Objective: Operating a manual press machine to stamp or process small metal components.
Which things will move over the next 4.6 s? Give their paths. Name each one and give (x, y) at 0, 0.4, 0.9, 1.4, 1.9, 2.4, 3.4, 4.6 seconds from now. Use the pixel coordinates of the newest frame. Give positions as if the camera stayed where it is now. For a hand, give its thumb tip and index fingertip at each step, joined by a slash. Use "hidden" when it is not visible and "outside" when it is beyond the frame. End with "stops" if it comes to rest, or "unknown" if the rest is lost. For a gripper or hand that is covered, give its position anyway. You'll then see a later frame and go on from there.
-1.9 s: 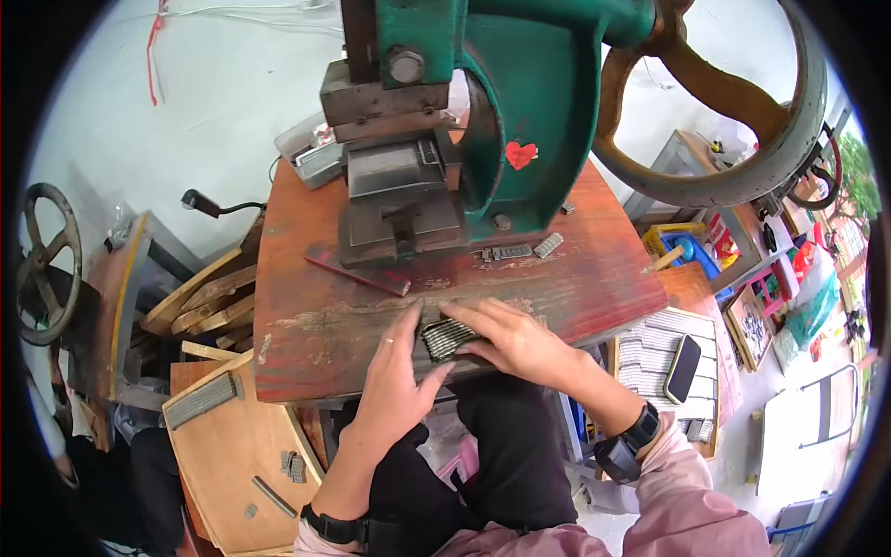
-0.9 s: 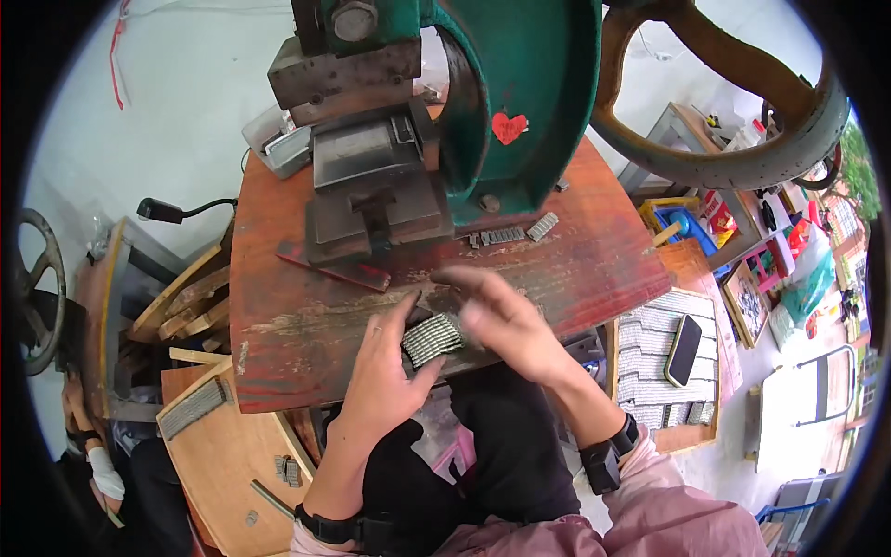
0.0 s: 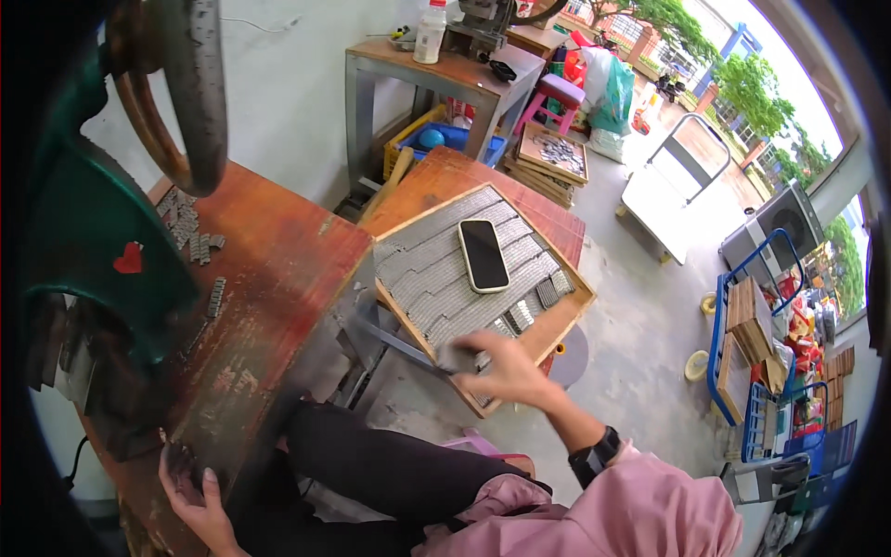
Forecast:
first stack of metal link strips: (457, 358) (538, 340) (535, 340) (532, 338) (536, 339) (536, 339) (534, 343) (531, 349)
right hand: (461, 380)/(457, 344) (537, 350)/(545, 331) (526, 347)/(541, 329) (519, 359)/(523, 347) (519, 362)/(517, 350) (515, 372)/(515, 356) (530, 356)/(539, 334) (535, 357)/(527, 343)

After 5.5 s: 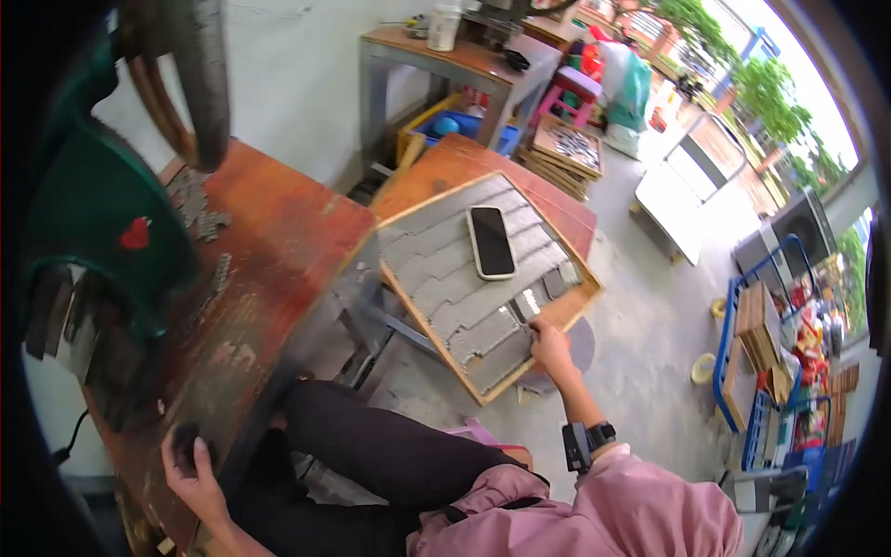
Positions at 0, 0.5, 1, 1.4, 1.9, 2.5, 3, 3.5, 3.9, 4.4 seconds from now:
second stack of metal link strips: hidden outside outside (193, 553) (196, 550) (202, 538) outside (196, 432) stops
left hand: (192, 443)/(176, 424) (204, 517)/(191, 514) (211, 549)/outside (207, 544)/(193, 552) (207, 543)/(203, 556) (213, 535)/(206, 545) outside/(183, 545) (221, 446)/(189, 413) (222, 450)/(161, 412) (224, 450)/(167, 418)
right hand: (535, 333)/(530, 325) (445, 358)/(437, 342) (344, 431)/(328, 416) (341, 426)/(327, 411) (340, 424)/(328, 411) (345, 423)/(334, 410) (336, 430)/(320, 420) (224, 429)/(169, 389) (230, 430)/(187, 398) (227, 436)/(183, 395)

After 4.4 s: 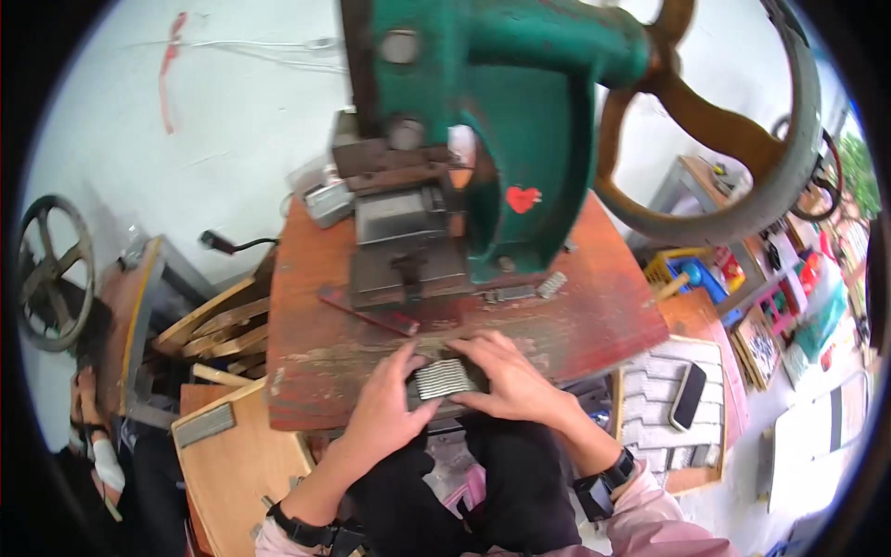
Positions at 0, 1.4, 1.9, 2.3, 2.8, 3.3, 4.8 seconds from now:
second stack of metal link strips: (443, 379) (406, 196) stops
flat dark red bar: (369, 312) (381, 328) (388, 222) (407, 215) (399, 213) stops
left hand: (437, 401)/(412, 337) (356, 342)/(359, 307) (375, 230)/(356, 212) (397, 223)/(371, 198) (395, 222)/(365, 198) stops
right hand: (462, 396)/(455, 338) (453, 264)/(479, 202) (518, 334)/(528, 310) (524, 335)/(533, 317) (520, 336)/(529, 319) stops

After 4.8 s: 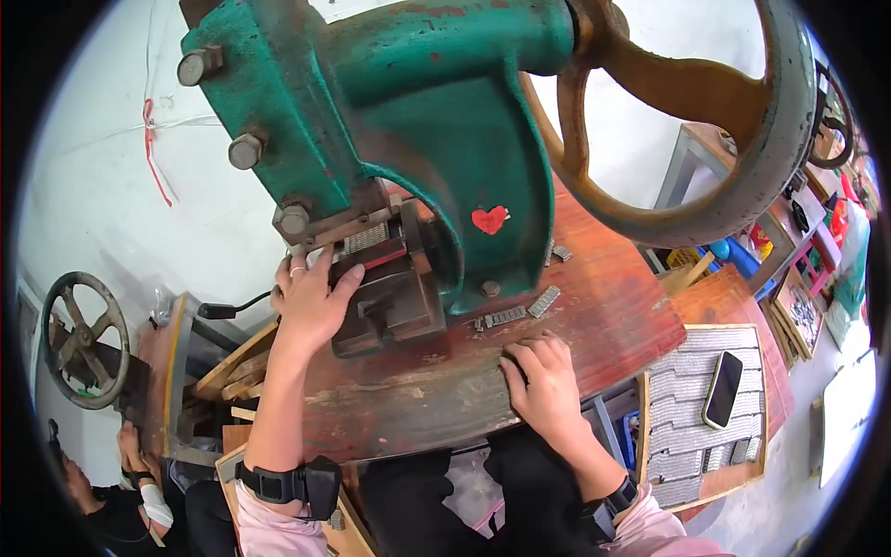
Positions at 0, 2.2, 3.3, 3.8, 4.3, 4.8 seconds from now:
second stack of metal link strips: (365, 240) (365, 240) (365, 240) (370, 239) (344, 284) (387, 468)
flat dark red bar: (365, 259) (349, 271) (374, 331) (379, 369) stops
large press handwheel: (682, 104) (653, 91) hidden hidden (642, 106) (642, 106)
left hand: (360, 270)/(334, 246) (363, 271)/(354, 256) (361, 352)/(328, 330) (371, 260)/(346, 234) (364, 292)/(329, 284) (407, 475)/(363, 470)
right hand: (509, 361)/(512, 349) (756, 58)/(754, 81) unknown

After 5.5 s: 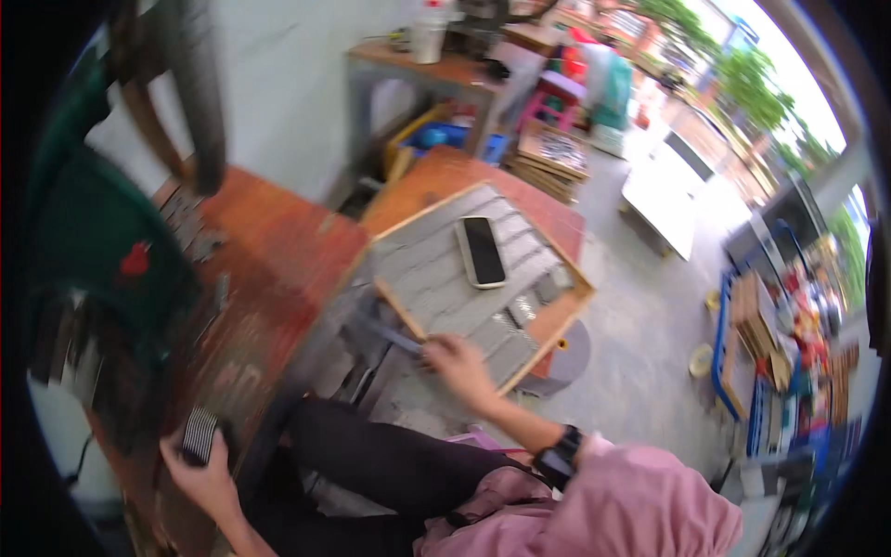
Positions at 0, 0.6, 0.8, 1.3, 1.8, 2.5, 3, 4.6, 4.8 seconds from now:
second stack of metal link strips: (199, 433) (218, 409) (214, 425) (214, 425) (214, 425) (225, 416) (223, 425) hidden hidden
steel cylindrical rod: outside outside outside outside outside (230, 351) (185, 397) hidden hidden
left hand: (214, 433)/(188, 428) (247, 416)/(204, 398) (228, 512)/(196, 515) outside outside (248, 422)/(188, 397) (244, 421)/(190, 408) (246, 365)/(202, 359) (243, 370)/(201, 363)
right hand: (428, 348)/(427, 344) (371, 386)/(366, 374) (372, 404)/(363, 389) (334, 455)/(318, 451) (321, 503)/(299, 488) (233, 366)/(226, 340) (191, 415)/(168, 387) unknown

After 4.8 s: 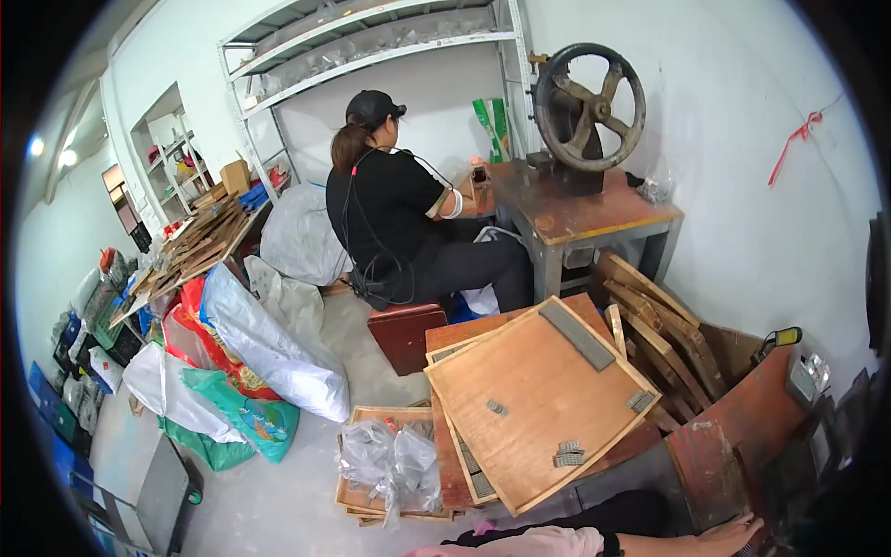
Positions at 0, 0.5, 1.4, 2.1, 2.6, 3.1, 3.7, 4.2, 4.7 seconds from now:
left hand: outside/(758, 528) outside outside outside/(744, 541) outside/(746, 532) outside/(739, 540) outside/(737, 541) stops

